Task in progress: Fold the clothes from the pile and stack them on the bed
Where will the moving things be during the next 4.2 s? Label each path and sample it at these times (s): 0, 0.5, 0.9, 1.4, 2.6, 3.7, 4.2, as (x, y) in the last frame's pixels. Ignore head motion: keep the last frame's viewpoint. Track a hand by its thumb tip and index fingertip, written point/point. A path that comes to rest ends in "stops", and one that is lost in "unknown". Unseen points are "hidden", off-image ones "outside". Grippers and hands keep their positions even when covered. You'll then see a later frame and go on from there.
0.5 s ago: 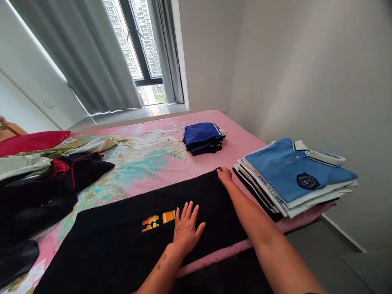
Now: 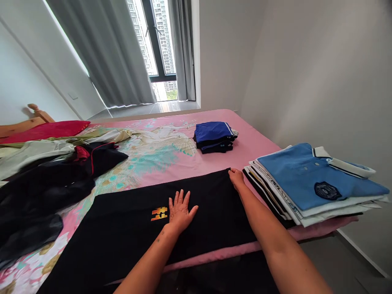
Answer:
black T-shirt with orange logo: (159, 225) (167, 224) (173, 230) (168, 224) (166, 224) (156, 228) (156, 228)
left hand: (195, 205)/(189, 191) (145, 206)/(147, 205) (157, 198)/(153, 190) (107, 210)/(107, 204) (159, 199)/(156, 191) (190, 220)/(186, 208) (188, 211)/(186, 215)
right hand: (229, 171)/(227, 172) (229, 173)/(229, 174) (230, 175)/(231, 176) (231, 172)/(234, 172) (183, 197)/(191, 182) unknown

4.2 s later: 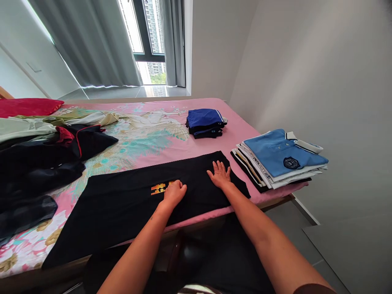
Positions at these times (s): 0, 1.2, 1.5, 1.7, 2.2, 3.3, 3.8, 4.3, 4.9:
black T-shirt with orange logo: (156, 200) (179, 197) (179, 197) (175, 200) (163, 203) (164, 201) (167, 198) (186, 194) (185, 195)
left hand: (184, 185)/(182, 189) (193, 205)/(188, 186) (138, 213)/(132, 198) (69, 230)/(64, 224) (54, 263)/(60, 240) (79, 218)/(81, 206) unknown

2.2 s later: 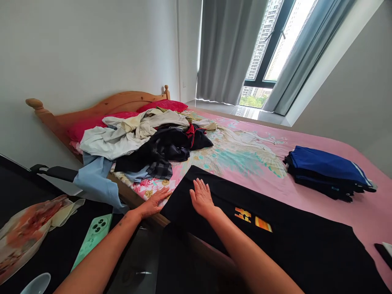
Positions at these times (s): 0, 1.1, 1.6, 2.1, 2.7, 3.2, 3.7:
black T-shirt with orange logo: (257, 229) (254, 226) (262, 227) (288, 241) (288, 242) (287, 240) (293, 247)
left hand: (168, 206)/(173, 192) (182, 185)/(185, 177) unknown
right hand: (191, 190)/(194, 181) (191, 182)/(195, 177) (198, 178)/(198, 172) (234, 193)/(221, 187) (243, 217)/(240, 210) (209, 263)/(207, 244) (228, 215)/(224, 204)

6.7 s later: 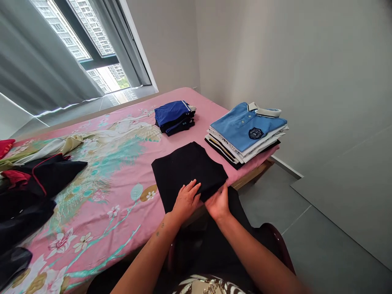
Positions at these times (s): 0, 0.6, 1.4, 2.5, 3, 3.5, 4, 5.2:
black T-shirt with orange logo: (187, 173) (186, 174) (185, 176) (183, 176) (184, 176) (184, 177) (185, 177) (183, 191)
left hand: (198, 194)/(201, 184) (200, 195)/(203, 184) (203, 206)/(203, 189) (191, 201)/(194, 191) (195, 206)/(199, 194) (202, 212)/(203, 197) (203, 204)/(204, 190) (199, 211)/(202, 191)
right hand: (223, 182)/(208, 179) (197, 194)/(195, 192) (219, 191)/(223, 183) (199, 197)/(201, 202) (194, 198)/(195, 203) (215, 194)/(218, 193) (220, 188)/(220, 189) unknown

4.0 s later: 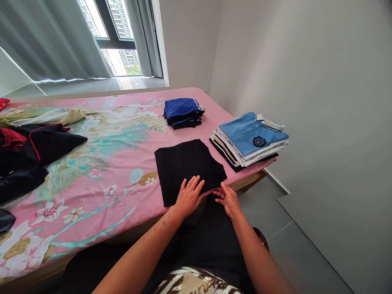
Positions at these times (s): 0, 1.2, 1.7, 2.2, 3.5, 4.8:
black T-shirt with orange logo: (188, 167) (187, 178) (160, 177) (160, 181) (163, 187) (165, 187)
left hand: (202, 195)/(204, 183) (201, 198)/(206, 181) (131, 174)/(141, 175) (135, 205)/(128, 199) (124, 180)/(124, 190) (125, 174)/(120, 183)

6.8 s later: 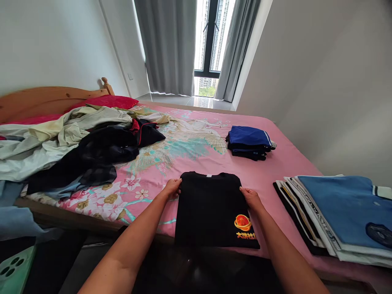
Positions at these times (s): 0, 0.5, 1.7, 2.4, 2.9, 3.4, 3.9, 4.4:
left hand: (186, 179)/(182, 185) (184, 187)/(180, 187) (184, 190)/(177, 197) (185, 225)/(178, 231) (185, 237)/(177, 241) (184, 244)/(175, 249) (175, 196)/(178, 203) (183, 178)/(183, 179)

